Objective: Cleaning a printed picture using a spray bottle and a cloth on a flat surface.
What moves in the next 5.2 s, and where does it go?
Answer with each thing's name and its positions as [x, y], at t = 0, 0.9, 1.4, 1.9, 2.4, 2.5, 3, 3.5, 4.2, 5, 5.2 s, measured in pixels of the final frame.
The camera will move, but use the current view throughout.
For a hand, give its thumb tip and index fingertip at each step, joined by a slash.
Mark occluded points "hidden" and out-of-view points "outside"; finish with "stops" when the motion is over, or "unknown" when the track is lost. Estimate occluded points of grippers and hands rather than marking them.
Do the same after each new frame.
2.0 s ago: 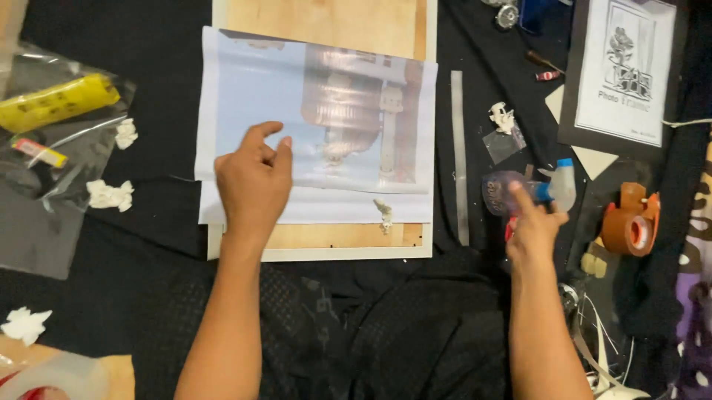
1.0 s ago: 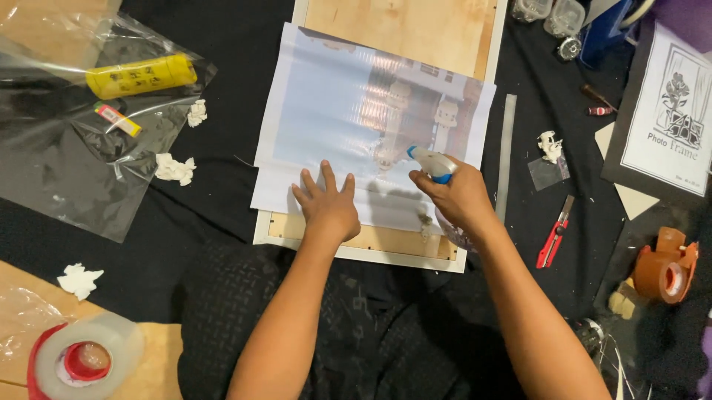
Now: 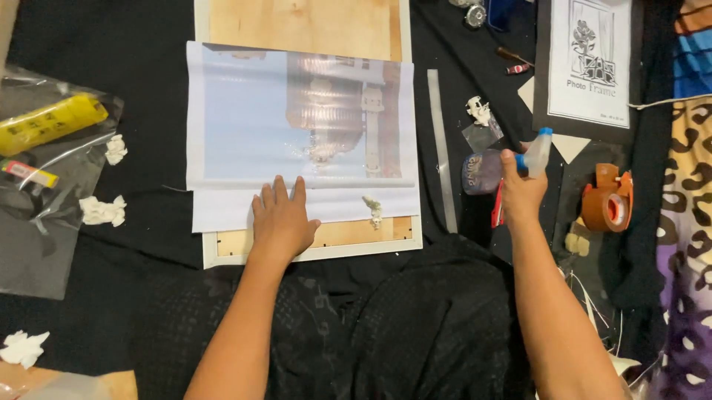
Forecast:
crumpled white tissue: [478, 110] [476, 102] [396, 146] [326, 163] [378, 165] [379, 164] [230, 178] [273, 168] [315, 155] [270, 145] [215, 142]
left hand: [317, 225]/[296, 185] [310, 173]/[294, 153] [330, 168]/[322, 143] [326, 171]/[326, 163] [238, 177]/[224, 150] [217, 187]/[208, 159] [210, 180]/[210, 161] stops
right hand: [504, 148]/[522, 151] [466, 122]/[475, 109] [402, 153]/[400, 139] [367, 189]/[366, 173] [384, 172]/[383, 168] [380, 171]/[385, 169] [238, 189]/[238, 186] [280, 183]/[280, 181] [325, 164]/[326, 164] [279, 152]/[278, 155] [226, 160]/[226, 157]

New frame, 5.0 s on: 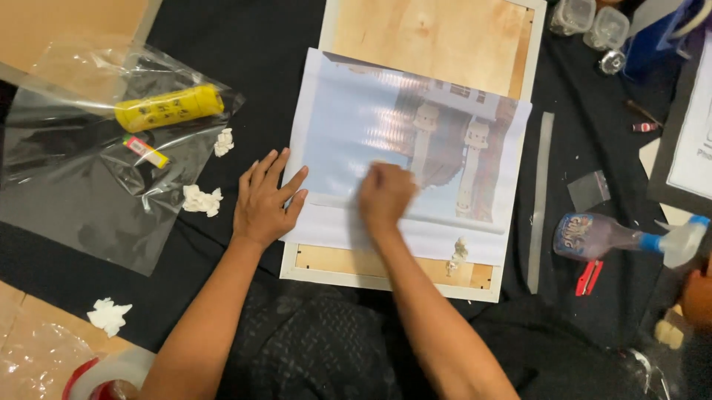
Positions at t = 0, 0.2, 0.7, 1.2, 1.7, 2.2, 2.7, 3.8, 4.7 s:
crumpled white tissue: [375, 166] [322, 154] [389, 160] [493, 171] [373, 135] [359, 116] [509, 138] [366, 184] [499, 176]
right hand: [374, 170]/[372, 172] [322, 168]/[322, 166] [389, 169]/[384, 173] [494, 175]/[496, 176] [371, 148]/[369, 150] [357, 130]/[353, 138] [510, 139]/[510, 140] [366, 194]/[364, 199] [502, 185]/[494, 183]

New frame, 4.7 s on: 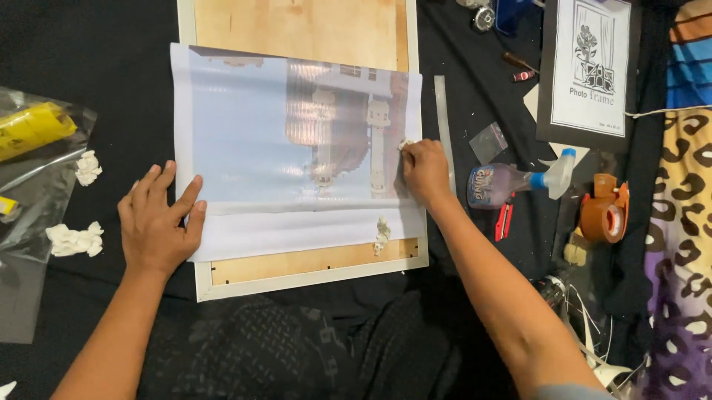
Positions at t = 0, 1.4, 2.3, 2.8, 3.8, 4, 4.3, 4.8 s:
crumpled white tissue: [405, 146] [197, 150] [329, 178] [271, 195] [276, 201] [301, 202] [340, 179] [391, 165]
left hand: [199, 201]/[202, 180] [199, 205]/[175, 173] [200, 207]/[190, 177] stops
right hand: [409, 154]/[402, 153] [206, 158]/[212, 159] [336, 188]/[335, 188] [271, 212]/[268, 206] [274, 217]/[273, 216] [302, 218]/[300, 215] [340, 190]/[336, 197] [390, 177]/[389, 177]

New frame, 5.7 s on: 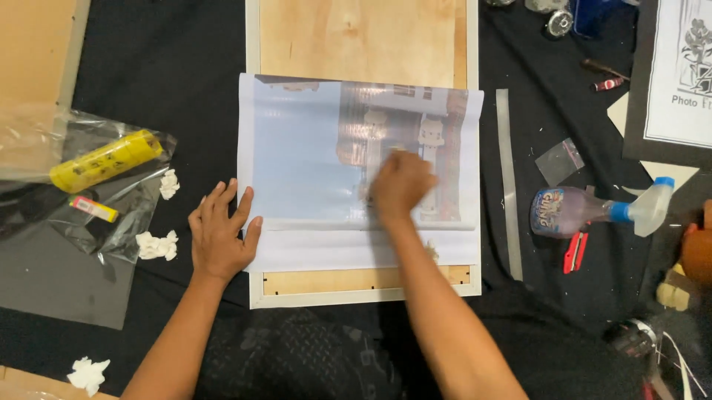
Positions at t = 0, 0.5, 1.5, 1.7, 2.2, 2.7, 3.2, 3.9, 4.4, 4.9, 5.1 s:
crumpled white tissue: [396, 151] [432, 123] [334, 151] [298, 193] [302, 194] [431, 187] [401, 166] [386, 136] [262, 108] [453, 163] [298, 195]
right hand: [394, 160]/[392, 162] [437, 135]/[433, 135] [334, 163]/[332, 168] [301, 209]/[301, 210] [301, 212]/[297, 212] [426, 194]/[425, 196] [402, 178]/[399, 177] [394, 143]/[390, 145] [264, 124]/[261, 129] [450, 173]/[452, 172] [296, 212]/[292, 212]

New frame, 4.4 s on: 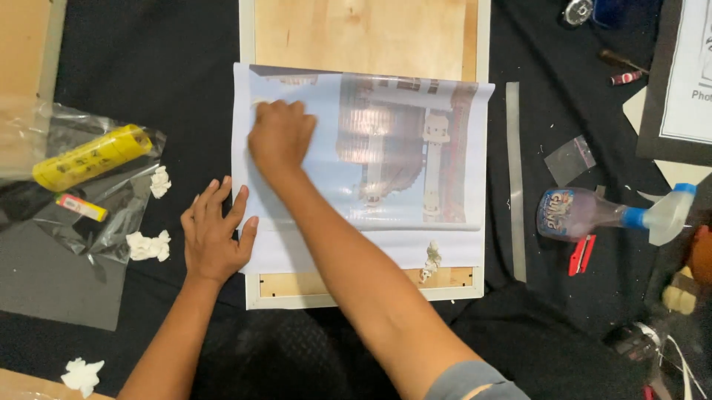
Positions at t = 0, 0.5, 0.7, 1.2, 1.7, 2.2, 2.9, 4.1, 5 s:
crumpled white tissue: [261, 102] [461, 163] [300, 195] [459, 211] [476, 240] [437, 255] [514, 210] hidden [535, 265]
printed picture of a building: [362, 170] [362, 170] [362, 170] [362, 170] [362, 170] [362, 170] [359, 172] [385, 185] [429, 336]
small twisted tissue scrap: [431, 261] [431, 261] [431, 261] [431, 261] [431, 261] [463, 252] [505, 240] hidden [602, 257]
left hand: [256, 218]/[249, 190] [254, 218]/[246, 190] [254, 218]/[246, 190] [253, 222]/[247, 194] [333, 242]/[303, 206] [337, 242]/[333, 204] [346, 140]/[345, 106] [463, 157]/[453, 149] outside/[488, 396]
right hand: [264, 120]/[261, 125] [458, 173]/[459, 173] [297, 212]/[293, 213] [466, 207]/[466, 204] [485, 246]/[484, 232] [422, 269]/[441, 260] [519, 222]/[519, 219] [503, 244]/[510, 234] [691, 209]/[607, 212]

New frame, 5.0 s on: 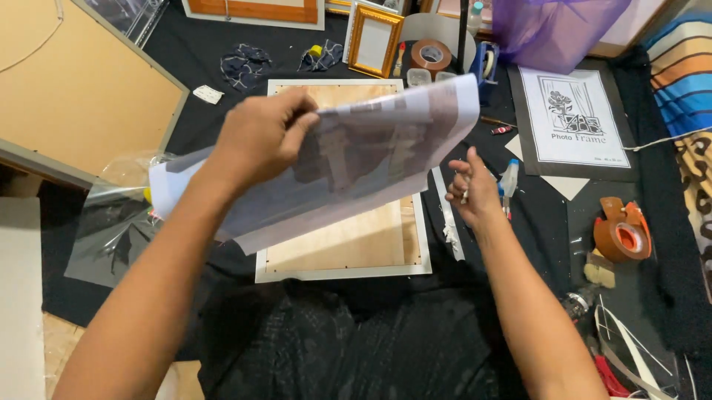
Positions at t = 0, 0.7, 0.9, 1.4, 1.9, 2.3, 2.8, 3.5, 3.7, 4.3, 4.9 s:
printed picture of a building: [323, 161] [308, 137] [308, 162] [387, 210] [364, 225] [353, 226] [386, 216] [385, 196] [354, 186] [301, 198] [304, 205]
small twisted tissue scrap: [464, 197] [393, 195] [407, 191] hidden hidden hidden hidden [437, 201] hidden hidden hidden
left hand: [311, 118]/[310, 117] [230, 43]/[230, 51] [223, 75]/[208, 52] [310, 206]/[279, 190] [323, 201]/[298, 180] [379, 246]/[369, 244] [429, 220]/[432, 224] [344, 210]/[349, 203] [304, 198]/[306, 200] [281, 195]/[246, 181] [320, 215]/[303, 209]
right hand: [474, 147]/[450, 165] [380, 178]/[394, 182] [403, 174]/[395, 169] [442, 147]/[442, 149] [419, 210]/[418, 212] [418, 219]/[424, 212] [413, 220]/[409, 216] [429, 183]/[426, 172] [374, 171]/[375, 159] [384, 239]/[395, 234] [353, 240]/[349, 239]

